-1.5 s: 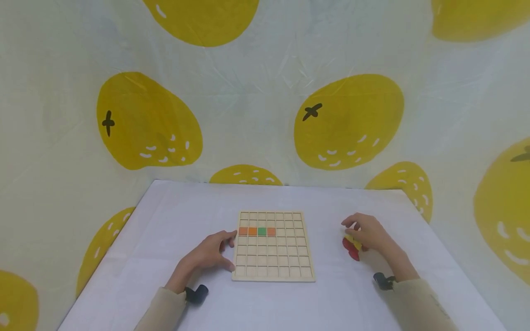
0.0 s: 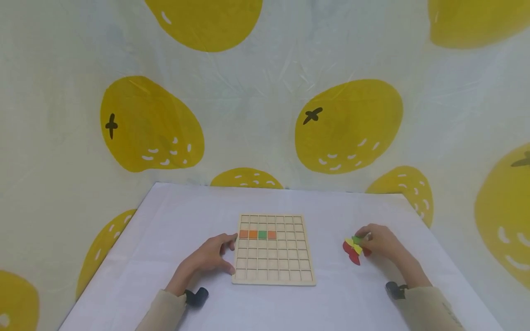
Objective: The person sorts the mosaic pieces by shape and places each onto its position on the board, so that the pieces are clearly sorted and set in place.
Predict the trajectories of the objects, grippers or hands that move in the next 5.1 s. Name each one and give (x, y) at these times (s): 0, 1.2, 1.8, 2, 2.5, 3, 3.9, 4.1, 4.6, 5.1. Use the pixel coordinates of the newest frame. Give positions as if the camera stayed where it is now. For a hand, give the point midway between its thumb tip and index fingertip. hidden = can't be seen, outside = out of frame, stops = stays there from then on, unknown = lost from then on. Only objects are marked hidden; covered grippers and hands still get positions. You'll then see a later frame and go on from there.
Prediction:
green square tile: (358, 240) (353, 233) (338, 227) (332, 227) (319, 228) (310, 229) (298, 229) (295, 230) (292, 231) (290, 233)
right hand: (363, 242) (360, 236) (344, 231) (339, 229) (326, 229) (317, 231) (303, 230) (301, 231) (296, 233) (295, 235)

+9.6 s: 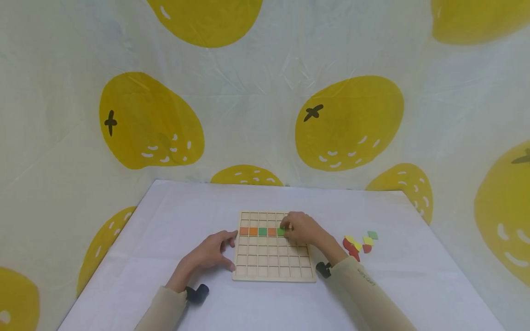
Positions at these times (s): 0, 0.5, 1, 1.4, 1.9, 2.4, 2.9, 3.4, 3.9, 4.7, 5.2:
light green square tile: (373, 235) (373, 235) (373, 235) (373, 235) (373, 235) (373, 235) (373, 235) (373, 235) (373, 235) (369, 233) (358, 231)
right hand: (288, 233) (287, 233) (287, 233) (301, 231) (328, 229) (358, 230) (377, 233) (380, 237) (380, 238) (375, 235) (364, 233)

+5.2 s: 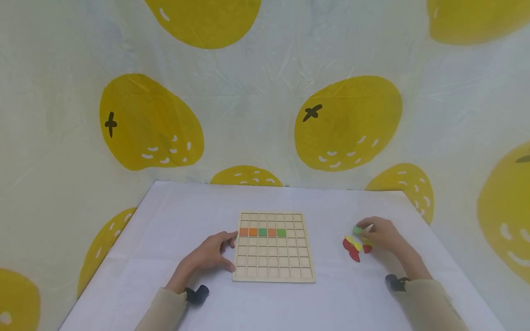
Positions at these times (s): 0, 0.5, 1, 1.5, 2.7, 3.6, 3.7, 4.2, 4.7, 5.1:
light green square tile: (358, 231) (349, 230) (339, 230) (329, 231) (308, 230) (301, 231) (299, 231) (298, 231) (296, 232) (293, 232)
right hand: (364, 233) (354, 233) (343, 233) (334, 232) (314, 232) (305, 232) (304, 232) (302, 233) stops

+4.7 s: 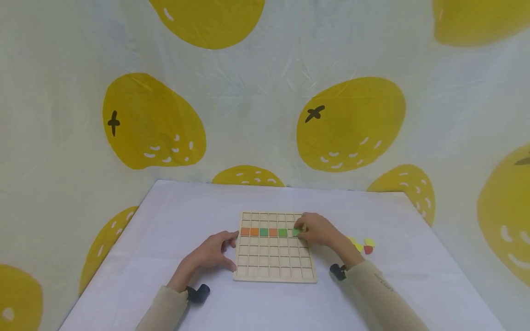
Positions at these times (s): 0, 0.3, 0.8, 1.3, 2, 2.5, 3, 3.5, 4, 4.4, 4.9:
right hand: (302, 234) (300, 234) (298, 234) (297, 234) (297, 234) (297, 234) (297, 234) (300, 234) (316, 233) (333, 233) (353, 239)

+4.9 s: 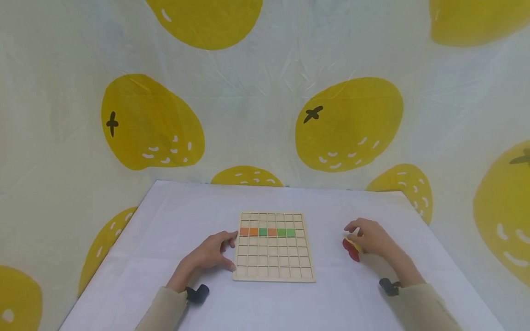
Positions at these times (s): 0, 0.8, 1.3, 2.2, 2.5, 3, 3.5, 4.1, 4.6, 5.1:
yellow mosaic piece: hidden (367, 241) (368, 241) (364, 235) (356, 232) (341, 230) (328, 229) (314, 230) (307, 230) (305, 233)
right hand: (351, 238) (372, 242) (376, 245) (370, 239) (362, 236) (347, 234) (334, 233) (321, 232) (313, 232) (311, 233)

